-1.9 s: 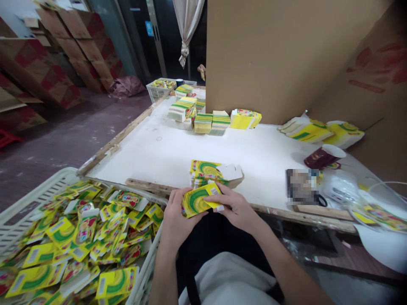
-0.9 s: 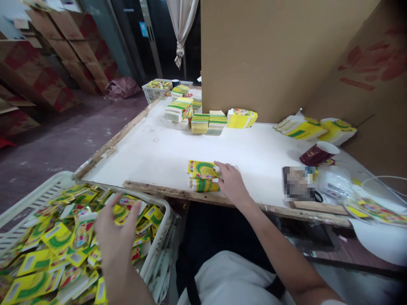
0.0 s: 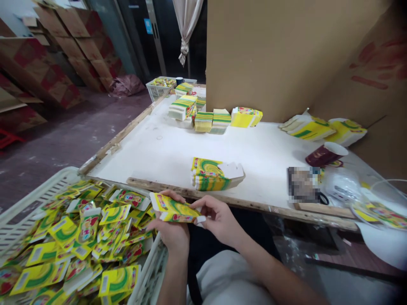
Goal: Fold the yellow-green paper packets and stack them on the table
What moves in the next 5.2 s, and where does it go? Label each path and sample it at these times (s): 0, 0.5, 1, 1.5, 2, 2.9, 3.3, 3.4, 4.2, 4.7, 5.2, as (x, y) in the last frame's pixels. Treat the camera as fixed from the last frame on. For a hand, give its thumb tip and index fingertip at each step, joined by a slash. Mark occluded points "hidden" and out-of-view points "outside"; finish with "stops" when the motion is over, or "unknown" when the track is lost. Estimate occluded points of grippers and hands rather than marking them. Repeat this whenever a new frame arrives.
yellow-green paper packet: (175, 209) (193, 199) (213, 204) (214, 208) (208, 197) (202, 202) (148, 206) (134, 207) stops
yellow-green paper packet: hidden hidden hidden hidden (211, 166) (211, 166) (211, 166) (208, 165) (191, 199) (205, 204) (215, 203)
left hand: (146, 216)/(176, 201) (195, 220)/(165, 186) (220, 218)/(207, 189) (216, 217)/(209, 205) (206, 209)/(201, 190) (200, 209)/(193, 193) (170, 200)/(154, 187) (184, 200)/(174, 186) (180, 196)/(180, 189) (213, 217)/(201, 190) (219, 212)/(206, 187)
right hand: (196, 221)/(191, 210) (222, 200)/(208, 203) (212, 199)/(207, 182) (204, 207)/(197, 191) (214, 199)/(211, 175) (213, 206)/(203, 184) (225, 176)/(217, 165) (225, 176)/(218, 164) (204, 207)/(198, 200) (215, 205)/(206, 195) (216, 192)/(244, 170)

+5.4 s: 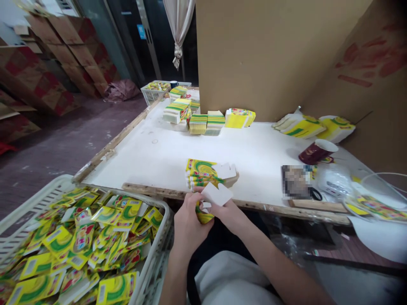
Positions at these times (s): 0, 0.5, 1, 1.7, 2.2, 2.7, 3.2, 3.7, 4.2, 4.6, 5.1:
yellow-green paper packet: (207, 208) (200, 202) (198, 205) (133, 218) stops
yellow-green paper packet: hidden (204, 167) (204, 167) (202, 169) (159, 217) (182, 204) (197, 208) (203, 210) (200, 200) (200, 203) (132, 199)
left hand: (208, 214)/(203, 197) (200, 211)/(193, 193) (202, 214)/(197, 196) (183, 199)/(174, 187) (141, 218)/(163, 205) (178, 200)/(175, 194) (205, 218)/(197, 195) (208, 213)/(200, 191) (201, 209)/(193, 190) (204, 214)/(197, 194) (152, 198)/(117, 193)
right hand: (200, 203)/(196, 182) (205, 206)/(196, 185) (206, 211)/(195, 209) (220, 178)/(212, 163) (186, 246)/(183, 208) (201, 205)/(199, 205) (209, 203)/(208, 181) (205, 199)/(199, 179) (211, 200)/(200, 183) (216, 204)/(202, 203) (216, 180)/(210, 160)

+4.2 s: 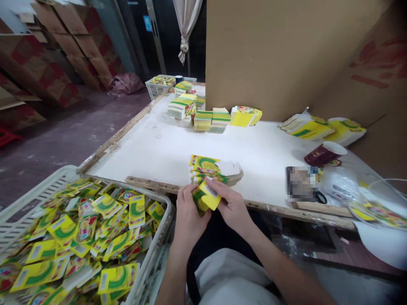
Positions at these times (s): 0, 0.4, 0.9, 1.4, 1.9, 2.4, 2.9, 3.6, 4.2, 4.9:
yellow-green paper packet: (205, 197) (205, 200) (137, 192) (106, 204) stops
yellow-green paper packet: (208, 164) (208, 164) (208, 164) (194, 186) (176, 205) (193, 196) (208, 204) (203, 200) (209, 212) (122, 222)
left hand: (205, 206)/(197, 187) (207, 211)/(201, 191) (156, 193)/(121, 186) (198, 202)/(185, 180) (155, 205)/(177, 196) (172, 219)/(144, 194) (214, 213)/(201, 187) (202, 206)/(197, 190) (210, 225)/(207, 198) (171, 198)/(156, 183)
right hand: (215, 197)/(205, 180) (220, 202)/(206, 200) (220, 177)/(215, 157) (209, 198)/(206, 175) (191, 224)/(191, 210) (222, 190)/(208, 195) (207, 192)/(200, 179) (205, 211)/(201, 180) (218, 221)/(204, 221) (221, 173)/(213, 163)

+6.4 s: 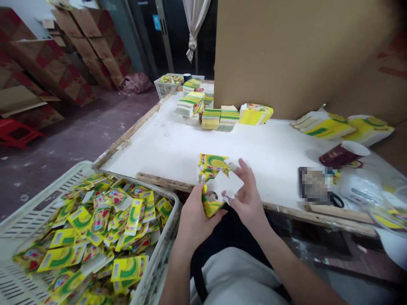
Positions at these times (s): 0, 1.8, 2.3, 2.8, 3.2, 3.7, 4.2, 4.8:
yellow-green paper packet: (215, 196) (113, 207) (119, 221) stops
yellow-green paper packet: (216, 162) (216, 163) (186, 200) (188, 199) (193, 196) (203, 201) (217, 202) (213, 195)
left hand: (223, 210)/(210, 185) (135, 195)/(82, 206) (177, 201)/(188, 183) (188, 202)/(191, 195) (181, 193)/(186, 199) (214, 218)/(194, 182) (221, 210)/(215, 188) (212, 206)/(207, 187)
right hand: (224, 193)/(239, 162) (231, 170)/(224, 159) (207, 208)/(205, 191) (201, 216)/(200, 202) (205, 207)/(203, 206) (218, 204)/(206, 207) (213, 195)/(208, 181) (221, 202)/(210, 177)

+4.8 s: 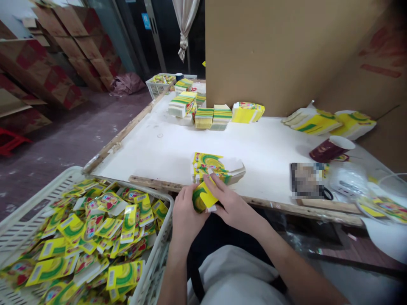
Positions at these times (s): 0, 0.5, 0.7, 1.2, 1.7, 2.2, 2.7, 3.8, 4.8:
yellow-green paper packet: (205, 196) (205, 199) (202, 198) (158, 217) (84, 250) stops
yellow-green paper packet: (211, 162) (211, 162) (211, 162) (208, 162) (176, 200) (178, 196) (193, 196) (206, 193) (146, 199)
left hand: (205, 206)/(200, 187) (204, 209)/(201, 190) (205, 207)/(198, 189) (136, 199)/(110, 194) (168, 207)/(181, 184) (164, 200)/(177, 195) (204, 214)/(178, 180) (206, 204)/(198, 187) unknown
right hand: (214, 201)/(202, 177) (217, 204)/(202, 202) (208, 207)/(195, 199) (227, 169)/(217, 163) (198, 207)/(199, 193) (196, 207)/(195, 200) (214, 198)/(205, 207) (213, 199)/(206, 173) (225, 169)/(218, 155)

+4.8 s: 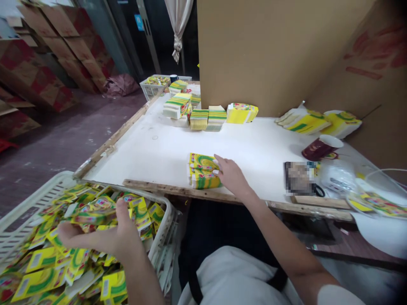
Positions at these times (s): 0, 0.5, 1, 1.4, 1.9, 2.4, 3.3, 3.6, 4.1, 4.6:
yellow-green paper packet: (141, 202) (103, 207) stops
yellow-green paper packet: (205, 162) (205, 164) (205, 166) (205, 165) (196, 177) (169, 205) (205, 203) (206, 205) (201, 196) (203, 200)
right hand: (222, 169)/(215, 155) (224, 172)/(212, 160) (219, 177)/(212, 164) (224, 176)/(214, 166) (216, 190)/(209, 171) (187, 226)/(185, 212) (207, 195)/(206, 170) (205, 194)/(195, 180) (214, 196)/(199, 183) (214, 208)/(200, 202)

